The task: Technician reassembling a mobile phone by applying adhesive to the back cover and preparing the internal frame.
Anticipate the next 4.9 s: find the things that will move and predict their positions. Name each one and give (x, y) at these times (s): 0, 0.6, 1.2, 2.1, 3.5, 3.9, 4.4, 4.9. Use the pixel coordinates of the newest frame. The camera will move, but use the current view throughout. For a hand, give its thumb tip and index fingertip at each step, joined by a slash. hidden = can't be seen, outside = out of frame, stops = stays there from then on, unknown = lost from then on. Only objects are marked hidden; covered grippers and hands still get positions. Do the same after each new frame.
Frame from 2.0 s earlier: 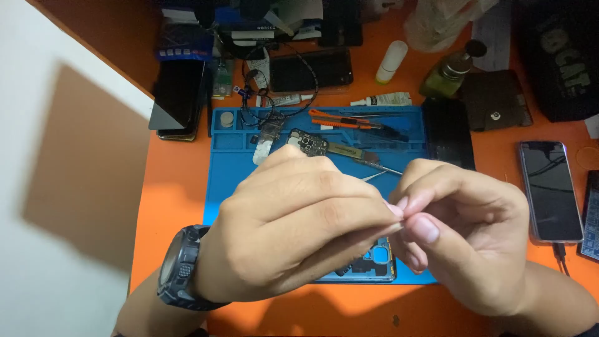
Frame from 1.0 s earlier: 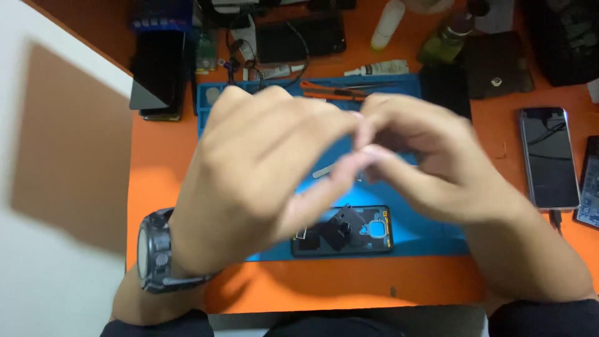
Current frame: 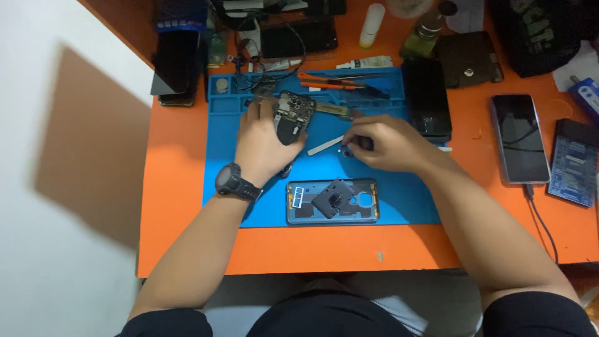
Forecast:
teal phone back cover: (332, 201) (332, 201) (332, 201) (332, 201) (332, 201) (332, 201) (338, 203) (332, 168)
black plastic motherboard cover: (333, 198) (333, 198) (333, 198) (333, 198) (345, 160) stops
left hand: (301, 136)/(273, 104) (300, 136)/(273, 92) (304, 140)/(281, 108) (320, 138)/(321, 135) (327, 169)/(337, 156) (332, 164)/(330, 149) (332, 222)/(343, 177) (330, 166)/(323, 151)
right hand: (348, 145)/(345, 141) (351, 155)/(344, 146) (337, 141)/(331, 138) (334, 149)/(332, 139) (348, 145)/(344, 133) (336, 157)/(331, 151) (349, 128)/(342, 127) (360, 112)/(361, 106)

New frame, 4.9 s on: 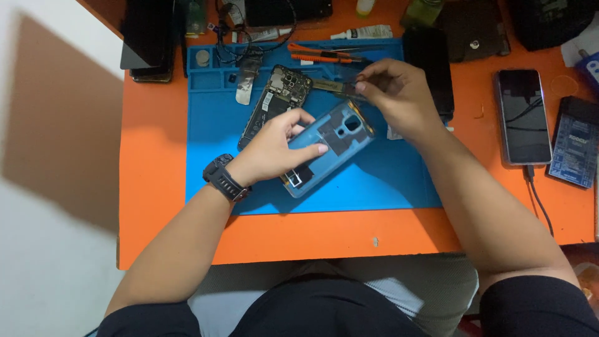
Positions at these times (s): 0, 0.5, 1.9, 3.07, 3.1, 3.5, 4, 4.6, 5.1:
teal phone back cover: (327, 149) (316, 131) (276, 86) (274, 84) (273, 84) (273, 85) (273, 85) (274, 84) (277, 82)
SIM card tray: (294, 178) (287, 166) (280, 132) (282, 134) (281, 133) (280, 135) (280, 134) (283, 133) (300, 130)
silver precision screwdriver: hidden hidden (363, 98) (374, 86) (373, 85) (352, 102) hidden hidden (314, 126)
left hand: (325, 147)/(318, 130) (309, 121)/(311, 111) (263, 85)/(263, 78) (270, 86)/(269, 70) (269, 86)/(268, 69) (270, 85)/(269, 70) (270, 87)/(269, 72) (270, 86)/(271, 69) (274, 89)/(276, 69)
right hand: (358, 87)/(360, 80) (366, 77)/(365, 75) (370, 106)/(369, 94) (371, 93)/(373, 81) (368, 97)/(369, 77) (365, 104)/(348, 95) (374, 101)/(348, 87) (370, 109)/(358, 88) (322, 128)/(318, 129)

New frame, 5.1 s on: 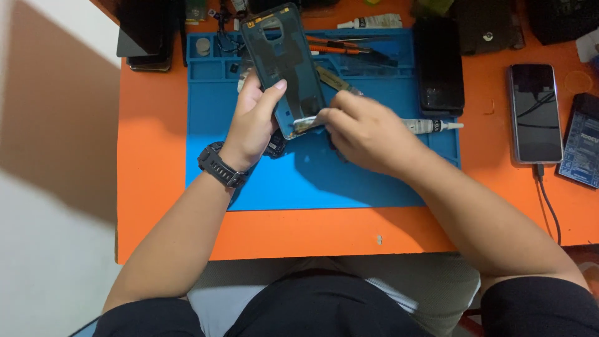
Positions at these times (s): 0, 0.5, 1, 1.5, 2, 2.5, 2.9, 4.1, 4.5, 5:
teal phone back cover: (283, 71) (283, 72) (295, 73) (293, 76) (286, 72) (277, 68) (280, 69) (280, 78) (267, 71) (270, 72)
SIM card tray: (305, 123) (307, 121) (320, 108) (313, 119) (309, 109) (303, 111) (306, 113) hidden (313, 186) (311, 179)
silver precision screwdriver: (320, 119) (323, 107) (337, 97) (339, 121) (338, 123) (353, 160) (351, 125) (343, 153) (318, 171) (312, 169)
left hand: (279, 79)/(281, 57) (285, 81)/(283, 55) (308, 109)/(294, 55) (303, 106)/(281, 51) (296, 97)/(278, 51) (300, 96)/(276, 54) (303, 97)/(279, 52) (291, 97)/(279, 70) (283, 84)/(246, 42) (284, 86)/(255, 44)
right hand: (329, 121)/(324, 122) (335, 108)/(328, 106) (347, 100)/(343, 94) (344, 114)/(346, 117) (345, 115)/(343, 118) (348, 164)/(355, 156) (336, 137)/(361, 130) (322, 149)/(340, 160) (319, 179)/(324, 177) (316, 172)/(325, 168)

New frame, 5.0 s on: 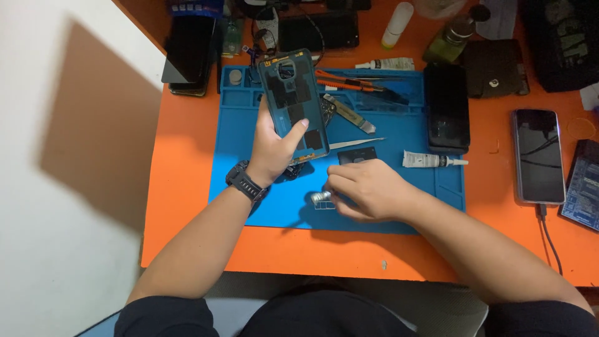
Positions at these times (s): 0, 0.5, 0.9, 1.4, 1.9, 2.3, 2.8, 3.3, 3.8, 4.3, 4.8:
teal phone back cover: (293, 106) (293, 105) (293, 105) (295, 106) (298, 109) (297, 110) (297, 110) (298, 109) (312, 112) (292, 99) (286, 96)
silver precision screwdriver: (325, 196) (316, 198) (320, 198) (318, 205) (318, 205) (318, 204) (318, 206) (318, 205) (336, 204) stops
left hand: (304, 119)/(282, 82) (305, 118)/(278, 80) (305, 118)/(280, 82) (308, 119)/(281, 82) (309, 120)/(285, 84) (310, 120)/(284, 84) (311, 120)/(284, 83) (310, 120)/(284, 84) (317, 135)/(308, 99) (300, 113)/(281, 86) (291, 108)/(275, 81)
right hand: (328, 198)/(336, 195) (326, 195)/(324, 195) (325, 201)/(326, 199) (327, 209)/(329, 210) (330, 210)/(324, 207) (329, 209)/(323, 207) (328, 210)/(328, 207) (330, 210)/(326, 206) (338, 165)/(340, 154) (345, 154)/(368, 120) (361, 141)/(370, 140)

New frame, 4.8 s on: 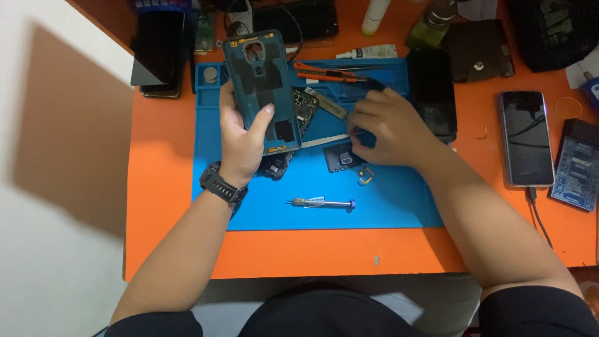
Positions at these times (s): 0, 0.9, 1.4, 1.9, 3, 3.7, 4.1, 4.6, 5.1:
teal phone back cover: (263, 93) (272, 97) (322, 122) (318, 129) (307, 118) (312, 120) (313, 121) (321, 133) (321, 135)
fingerprint sensor with orange flex cable: (365, 175) (350, 159) (323, 144) (324, 140) (315, 137) (319, 143) (321, 133) stops
left hand: (270, 105)/(250, 77) (280, 112)/(258, 82) (319, 155)/(325, 143) (318, 139)/(326, 137) (312, 139)/(313, 136) (315, 141)/(323, 139) (315, 137)/(318, 118) (321, 141)/(302, 92) (317, 134)/(314, 108)
right hand: (346, 135)/(355, 133) (340, 158)/(349, 162) (330, 139)/(328, 138) (336, 135)/(362, 91) (327, 141)/(331, 123) (326, 139)/(325, 137) (330, 133)/(332, 132) (330, 134)/(332, 134) (332, 133)/(337, 133)

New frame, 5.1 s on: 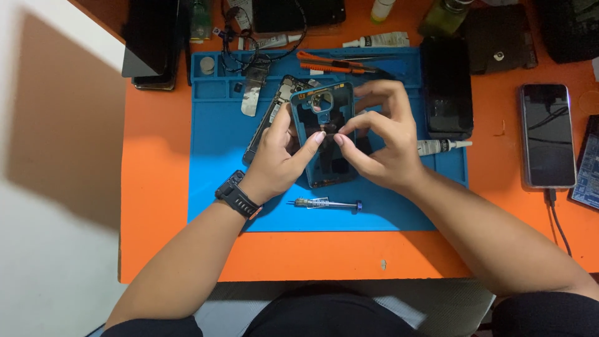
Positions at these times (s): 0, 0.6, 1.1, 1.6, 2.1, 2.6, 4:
teal phone back cover: (325, 134) (318, 148) (317, 155) (320, 153) (319, 154) (316, 154) (328, 157)
left hand: (320, 132)/(317, 104) (315, 137)/(318, 108) (320, 137)/(327, 115) (316, 140)/(325, 121) (318, 140)/(326, 117) (318, 133)/(326, 115) (327, 143)/(336, 130)
right hand: (337, 131)/(343, 131) (343, 131)/(325, 120) (339, 136)/(327, 134) (333, 129)/(323, 123) (326, 131)/(323, 129) (338, 132)/(335, 131) (342, 137)/(347, 105)

